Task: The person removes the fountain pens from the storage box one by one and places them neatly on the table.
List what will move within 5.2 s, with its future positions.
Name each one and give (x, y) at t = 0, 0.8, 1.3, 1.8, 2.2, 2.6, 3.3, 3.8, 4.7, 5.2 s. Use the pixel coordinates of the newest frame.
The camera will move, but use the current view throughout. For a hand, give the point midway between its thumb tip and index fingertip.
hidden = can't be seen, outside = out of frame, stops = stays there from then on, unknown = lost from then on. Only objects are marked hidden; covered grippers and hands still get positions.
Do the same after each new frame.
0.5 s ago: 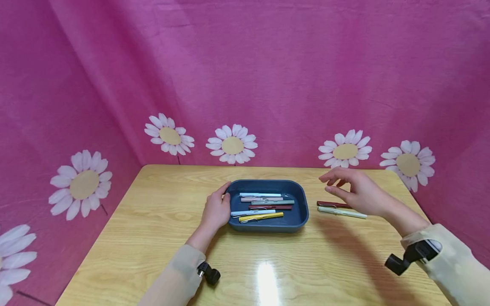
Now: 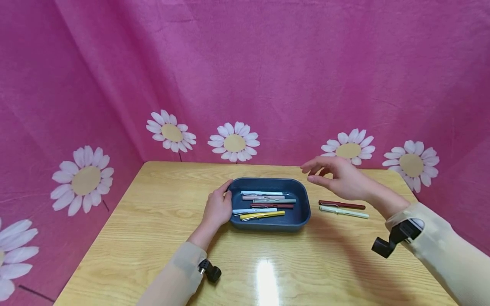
right hand: (305, 175) (285, 178) (275, 182) (270, 186) (267, 192) stops

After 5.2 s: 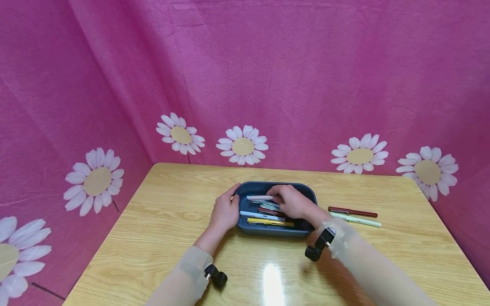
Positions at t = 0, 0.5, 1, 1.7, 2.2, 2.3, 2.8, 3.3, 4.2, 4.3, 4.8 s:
pale pink fountain pen: (267, 197) (273, 197) (279, 195) (291, 195) (305, 197) (308, 197) (319, 199) (333, 203) (354, 210) (355, 211) (357, 220)
right hand: (273, 197) (276, 195) (282, 194) (294, 195) (307, 197) (309, 197) (320, 200) (331, 204) (352, 208) (354, 210) (356, 219)

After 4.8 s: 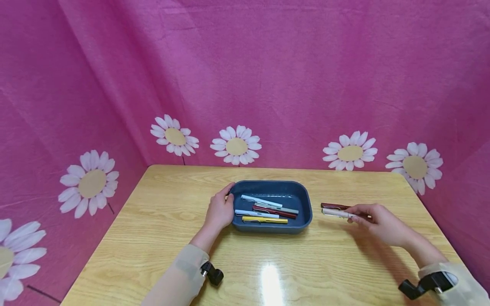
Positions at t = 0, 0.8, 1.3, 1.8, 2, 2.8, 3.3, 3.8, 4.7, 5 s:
pale pink fountain pen: (346, 214) (345, 220) (347, 221) (348, 222) (347, 221) (351, 224) stops
right hand: (346, 214) (344, 219) (346, 220) (346, 220) (346, 221) (332, 201) (308, 187) (296, 185) (286, 185) (283, 186)

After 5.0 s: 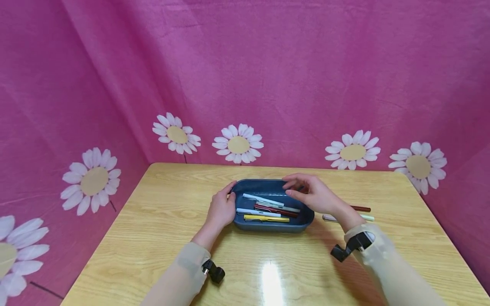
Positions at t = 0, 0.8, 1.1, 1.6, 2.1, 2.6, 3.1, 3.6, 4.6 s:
right hand: (285, 185) (278, 186) (276, 188) (272, 191) (269, 193) (268, 197) (266, 199) (267, 200) (271, 194)

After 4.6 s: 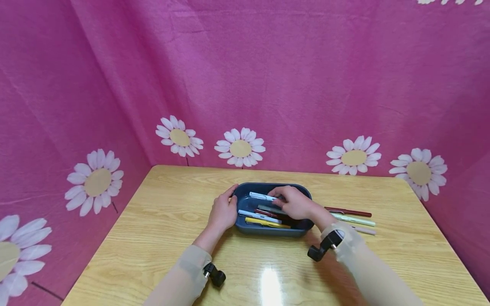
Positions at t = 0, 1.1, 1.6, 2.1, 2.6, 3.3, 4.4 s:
light blue fountain pen: (269, 198) (288, 201) (303, 205) (323, 212) (339, 219) (349, 232) (350, 234)
right hand: (272, 197) (291, 201) (305, 206) (324, 214) (339, 218) (346, 230) (347, 232)

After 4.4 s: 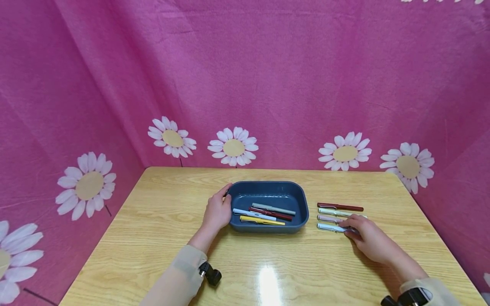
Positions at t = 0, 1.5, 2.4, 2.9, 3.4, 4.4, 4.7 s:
light blue fountain pen: (341, 229) (329, 229) stops
right hand: (340, 227) (306, 190) (291, 186) (286, 188) (283, 188) (275, 193) (274, 195)

